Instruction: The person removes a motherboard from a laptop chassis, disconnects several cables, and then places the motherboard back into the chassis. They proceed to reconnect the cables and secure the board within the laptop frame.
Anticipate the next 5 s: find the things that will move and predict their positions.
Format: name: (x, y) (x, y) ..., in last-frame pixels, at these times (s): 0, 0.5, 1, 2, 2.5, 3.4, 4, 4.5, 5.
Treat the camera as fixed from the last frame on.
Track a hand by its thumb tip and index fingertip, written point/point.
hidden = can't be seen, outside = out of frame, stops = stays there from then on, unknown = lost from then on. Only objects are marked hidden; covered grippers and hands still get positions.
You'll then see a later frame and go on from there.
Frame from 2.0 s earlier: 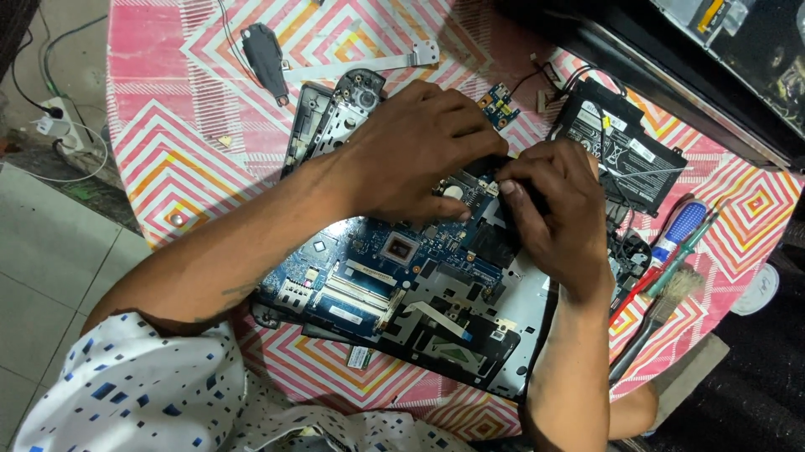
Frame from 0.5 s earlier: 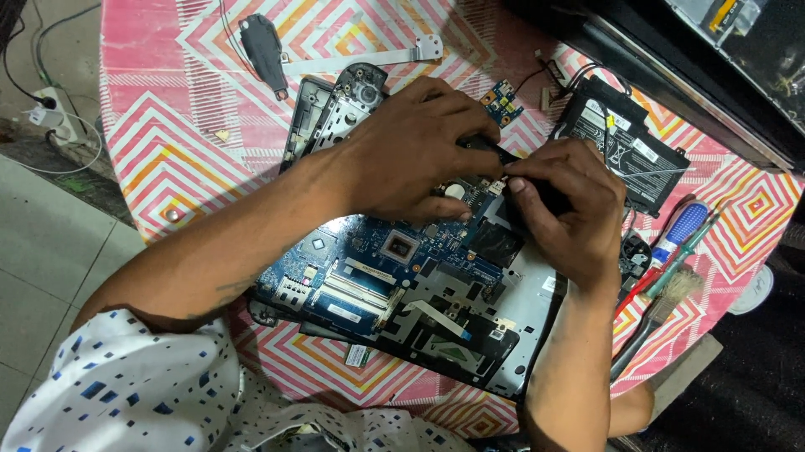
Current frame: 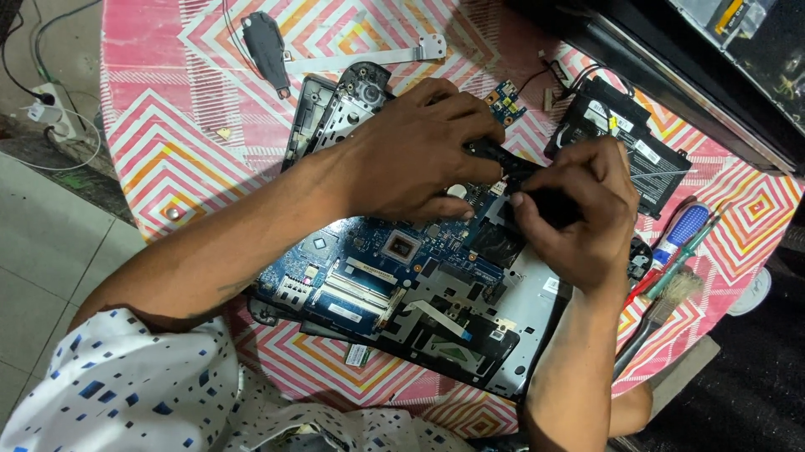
left hand: (470, 218)/(490, 182) (469, 217)/(499, 177) (478, 214)/(508, 174) (481, 188)/(509, 173) (480, 182)/(504, 176) (476, 180)/(506, 176) (477, 190)/(506, 180) (476, 196)/(507, 189) (475, 204)/(503, 190)
right hand: (514, 187)/(529, 172) (515, 185)/(523, 166) (530, 183)/(528, 176) (523, 183)/(516, 180) (521, 179)/(518, 180) (521, 174)/(520, 167) (529, 184)/(518, 188) (504, 189)/(514, 184) (505, 189)/(513, 177)

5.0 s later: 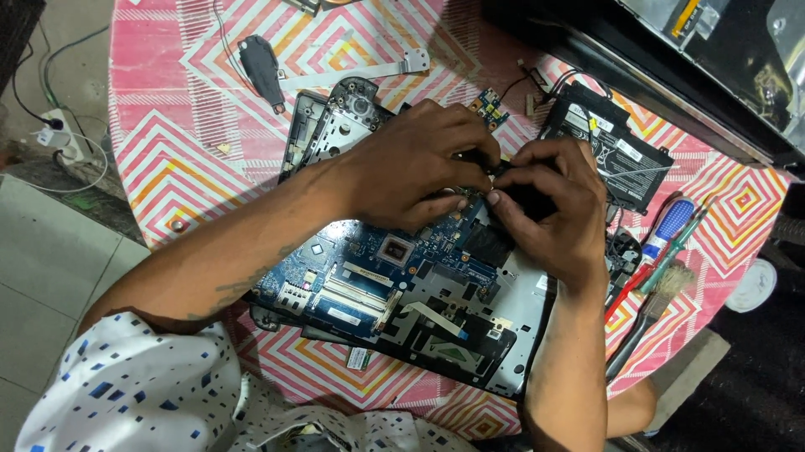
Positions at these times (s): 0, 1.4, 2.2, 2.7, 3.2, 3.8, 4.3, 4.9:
left hand: (462, 205)/(487, 190) (463, 193)/(484, 194) (457, 188)/(477, 201) (452, 194)/(480, 197) (457, 198)/(482, 191) (465, 209)/(488, 182) stops

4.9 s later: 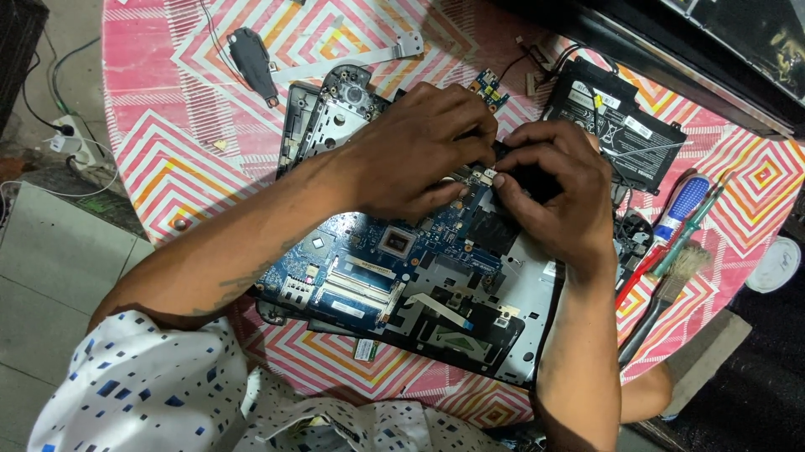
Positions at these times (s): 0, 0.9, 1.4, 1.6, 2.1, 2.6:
left hand: (464, 197)/(487, 162) (463, 194)/(486, 165) (466, 194)/(491, 167) (466, 192)/(494, 167) (466, 192)/(488, 161) (453, 148)/(483, 133)
right hand: (494, 173)/(501, 164) (485, 186)/(498, 170) (485, 185)/(497, 170) (488, 183)/(497, 171) (489, 194)/(502, 174) (502, 184)/(509, 157)

